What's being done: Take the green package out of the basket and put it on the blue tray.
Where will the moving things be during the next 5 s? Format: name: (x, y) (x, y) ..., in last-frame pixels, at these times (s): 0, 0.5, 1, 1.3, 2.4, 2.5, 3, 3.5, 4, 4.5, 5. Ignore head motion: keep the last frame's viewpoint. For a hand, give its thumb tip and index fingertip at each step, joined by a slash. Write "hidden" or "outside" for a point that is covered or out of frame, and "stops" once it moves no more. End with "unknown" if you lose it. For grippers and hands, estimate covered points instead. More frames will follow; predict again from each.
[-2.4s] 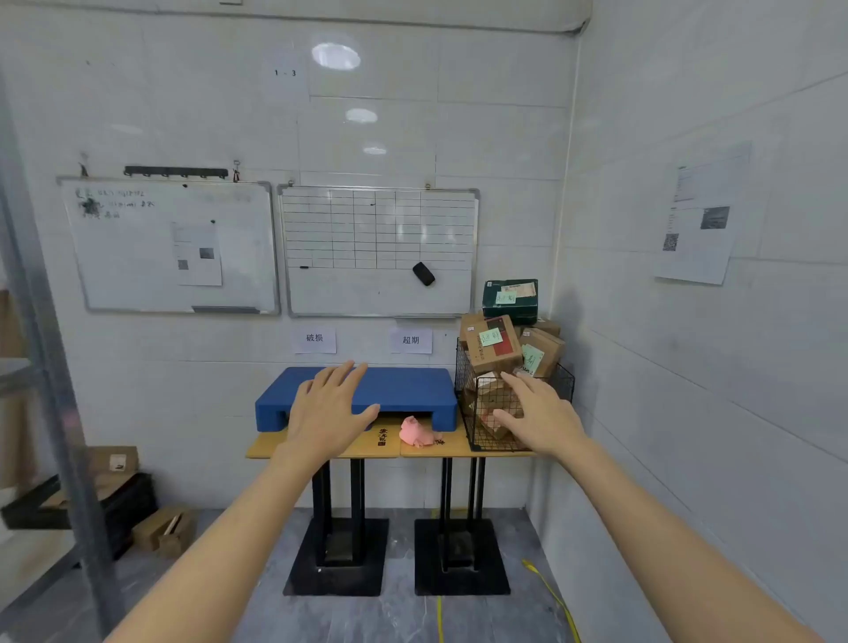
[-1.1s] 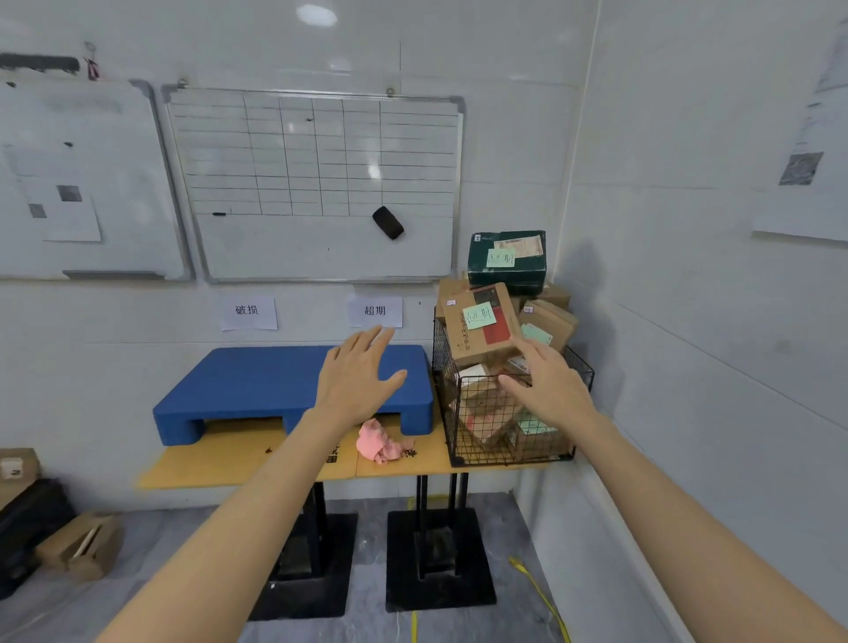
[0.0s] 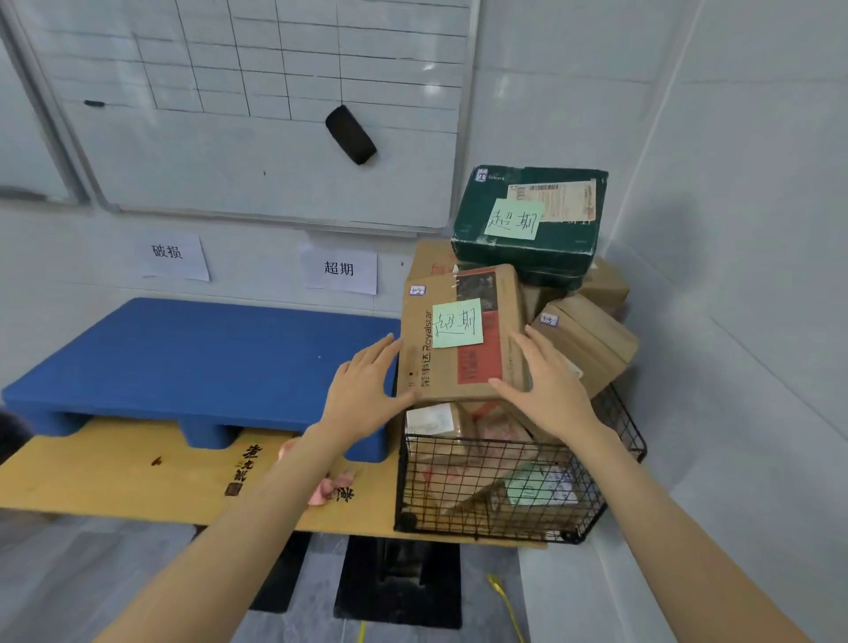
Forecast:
dark green package: (529, 223) (529, 223) (529, 223) (529, 223) (529, 223) (529, 223) (493, 227) (486, 171) (401, 137) (232, 151) (82, 152)
Royalstar cardboard box with red panel: (461, 333) (462, 334) (464, 335) (464, 339) (466, 369) stops
left hand: (424, 386)/(403, 332) (434, 397)/(407, 342) (435, 397)/(406, 334) (433, 401)/(406, 340) (436, 347)/(420, 293) (438, 333)/(418, 277) (462, 297)/(436, 243) (444, 246)/(409, 191) (354, 227)/(302, 157) (226, 247)/(149, 169) (119, 230)/(58, 160)
right hand: (489, 375)/(511, 326) (490, 386)/(515, 330) (493, 390)/(524, 331) (494, 394)/(526, 333) (523, 313)/(551, 269) (533, 298)/(563, 253) (528, 287)/(555, 235) (521, 237)/(553, 198) (450, 214)/(496, 153) (327, 221)/(373, 170) (221, 218)/(276, 165)

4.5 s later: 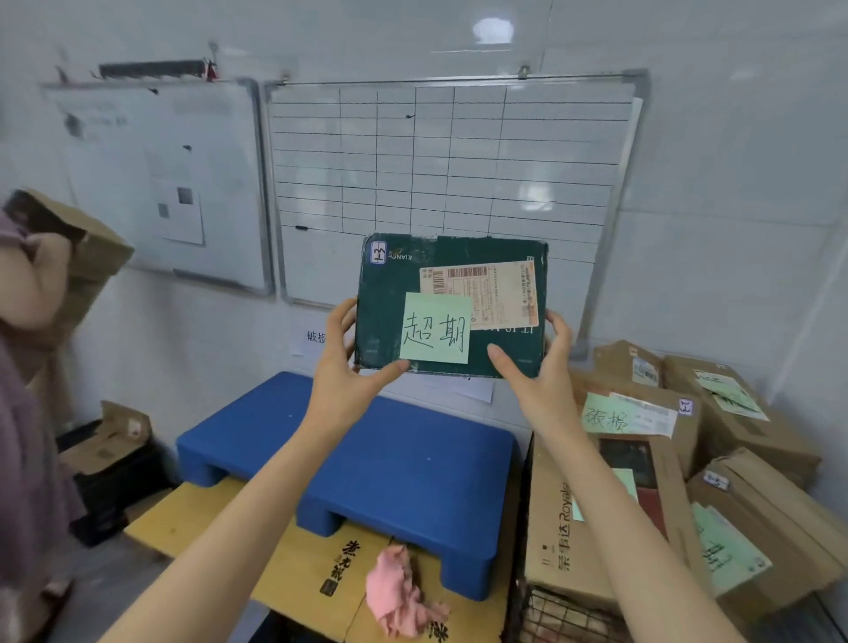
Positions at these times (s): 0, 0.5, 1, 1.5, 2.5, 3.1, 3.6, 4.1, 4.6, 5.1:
dark green package: (452, 305) (296, 282) (316, 297) (349, 306) (380, 346) (388, 351) (395, 378) (411, 395) (451, 404) (477, 411)
left hand: (406, 365)/(365, 299) (321, 336)/(297, 283) (340, 356)/(326, 308) (350, 357)/(334, 315) (370, 389)/(363, 359) (377, 393)/(369, 362) (381, 411)/(376, 382) (397, 416)/(393, 392) (439, 420)/(432, 397) (464, 422)/(454, 399)
right hand: (492, 351)/(538, 309) (397, 335)/(449, 295) (399, 345)/(439, 310) (402, 356)/(429, 329) (423, 383)/(441, 363) (429, 388)/(447, 371) (454, 430)/(474, 414) (463, 441)/(482, 423) (473, 449)/(494, 431) (472, 456)/(493, 437)

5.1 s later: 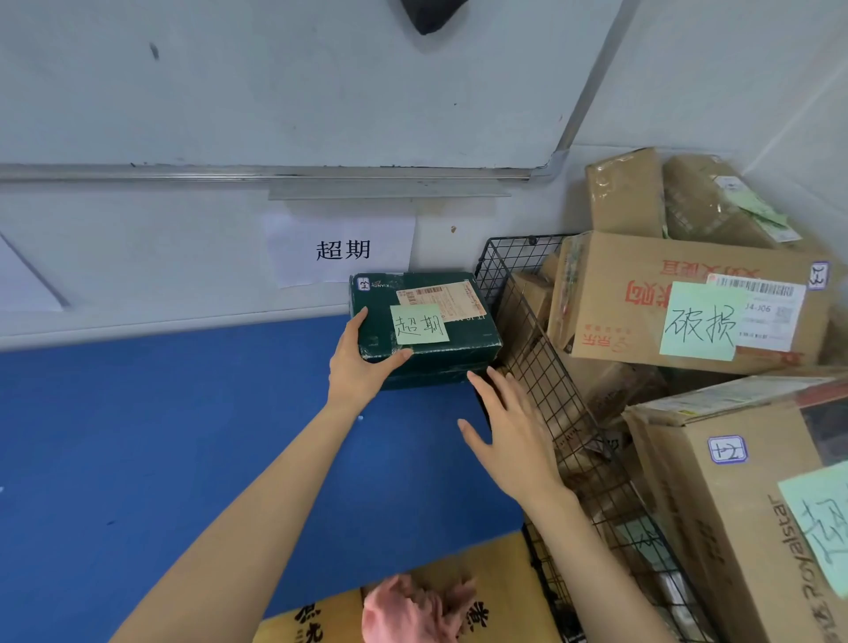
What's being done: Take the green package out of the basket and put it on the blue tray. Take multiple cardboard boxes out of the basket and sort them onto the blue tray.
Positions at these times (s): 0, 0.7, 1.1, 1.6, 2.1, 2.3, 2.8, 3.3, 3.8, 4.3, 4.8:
dark green package: (424, 326) (431, 322) (440, 334) stops
Royalstar cardboard box with red panel: (762, 510) (762, 510) (762, 510) (762, 510) (762, 510) (762, 510) (762, 510) (830, 539) outside outside outside
left hand: (409, 350)/(365, 309) (419, 344)/(373, 304) (392, 354)/(358, 306) (314, 364)/(279, 299) (506, 333)/(469, 243) (632, 359)/(584, 251) outside/(825, 423) outside/(750, 524) outside outside unknown
right hand: (462, 416)/(475, 367) (463, 422)/(475, 372) (449, 411)/(462, 361) (403, 369)/(419, 307) (578, 315)/(615, 232) (703, 342)/(752, 247) outside outside outside outside outside

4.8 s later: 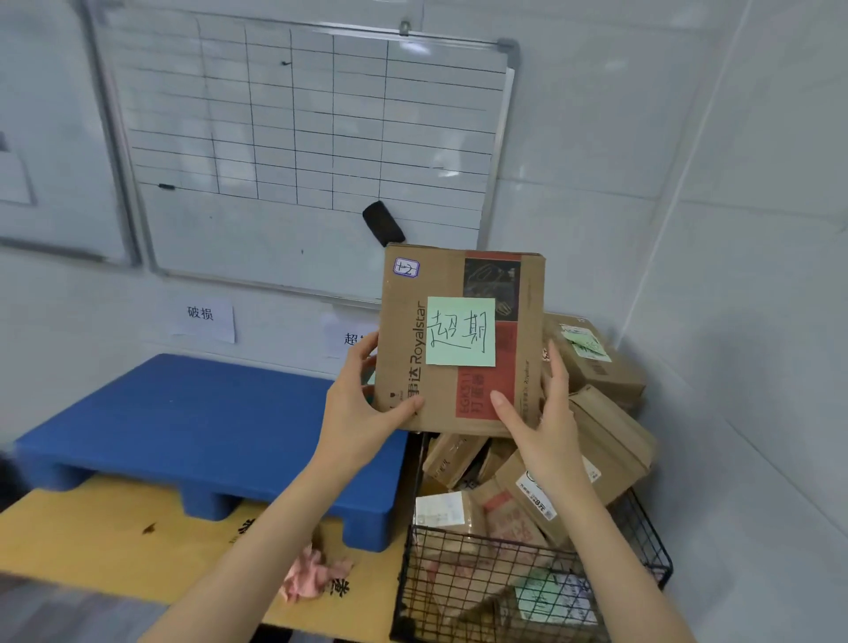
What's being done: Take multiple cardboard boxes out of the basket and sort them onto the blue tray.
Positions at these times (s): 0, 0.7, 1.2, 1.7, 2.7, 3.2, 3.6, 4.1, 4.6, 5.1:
Royalstar cardboard box with red panel: (460, 339) (330, 323) (259, 317) (275, 376) (299, 453) (333, 452) (366, 449) (379, 451) stops
left hand: (421, 397)/(388, 334) (282, 382)/(238, 317) (200, 357)/(170, 302) (218, 396)/(212, 356) (256, 461)/(250, 428) (292, 454)/(287, 422) (331, 453)/(327, 421) (347, 457)/(340, 423) (315, 448)/(317, 416) (301, 411)/(313, 381)
right hand: (492, 393)/(549, 339) (355, 365)/(406, 315) (260, 351)/(317, 315) (256, 385)/(312, 358) (315, 451)/(348, 426) (342, 458)/(371, 430) (352, 456)/(381, 429) (353, 457)/(383, 430) (340, 452)/(371, 423) (334, 414)/(363, 385)

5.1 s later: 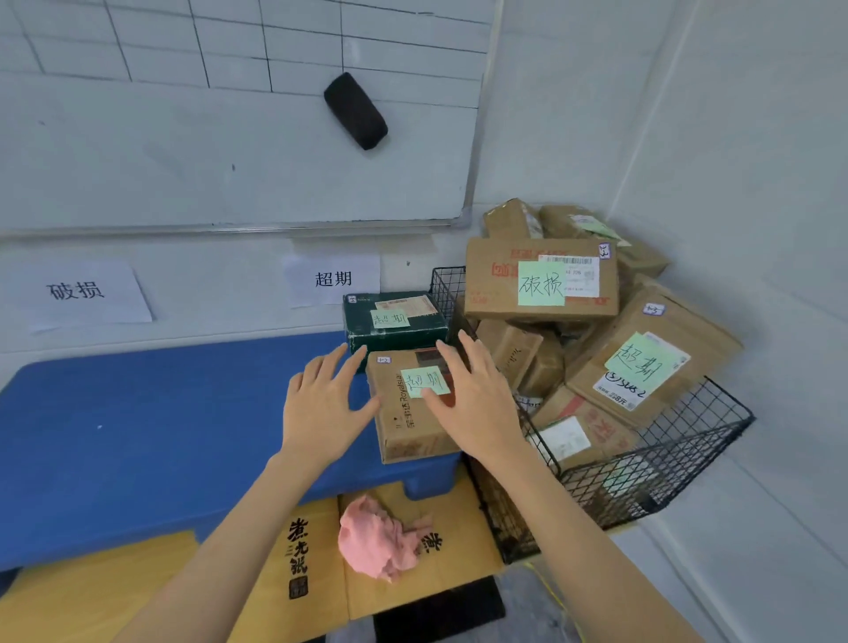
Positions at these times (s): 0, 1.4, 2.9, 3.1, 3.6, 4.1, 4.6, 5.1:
long cardboard box with red print: (541, 278) (535, 281) (510, 194) (460, 201) (266, 215) outside outside outside
left hand: (380, 391)/(358, 347) (505, 304)/(476, 261) (495, 259)/(427, 181) (458, 276)/(382, 196) (252, 321)/(46, 243) outside outside outside
right hand: (425, 382)/(442, 336) (610, 289)/(619, 246) (601, 222)/(636, 150) (559, 223)/(568, 161) (404, 225)/(408, 147) (57, 324)/(89, 215) outside (51, 287)/(68, 259)

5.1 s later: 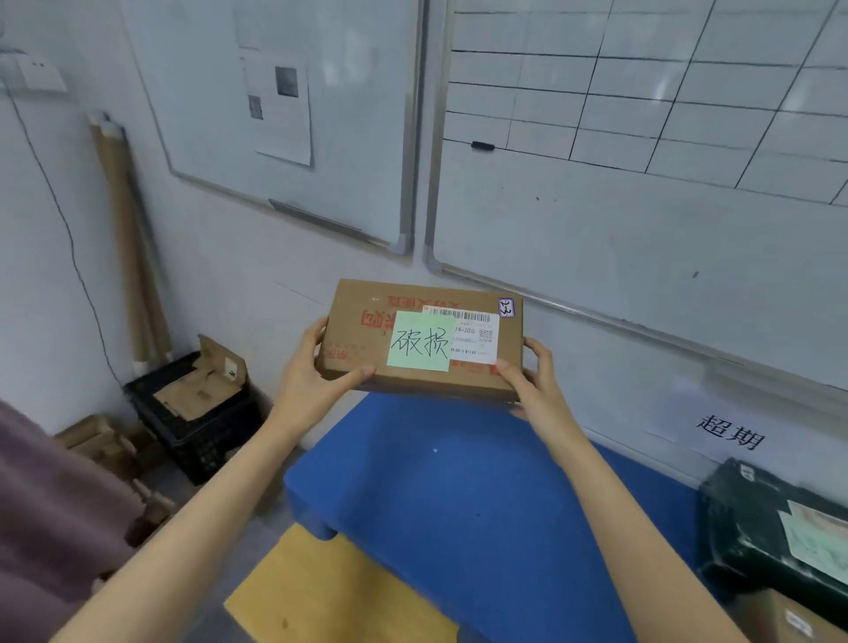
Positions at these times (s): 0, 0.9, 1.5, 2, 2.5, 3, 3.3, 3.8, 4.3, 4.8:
long cardboard box with red print: (423, 339) (450, 386) (449, 382) (449, 381) (458, 382) (458, 382) (458, 382) hidden hidden hidden
left hand: (371, 370)/(337, 317) (400, 372)/(393, 340) (396, 367)/(390, 338) (386, 363)/(388, 337) (431, 348)/(438, 327) (599, 377)/(610, 341) (830, 502)/(826, 433) outside unknown
right hand: (495, 359)/(515, 335) (492, 393)/(513, 395) (464, 399)/(492, 380) (464, 393)/(491, 376) (514, 379)/(543, 360) (740, 422)/(802, 393) outside unknown

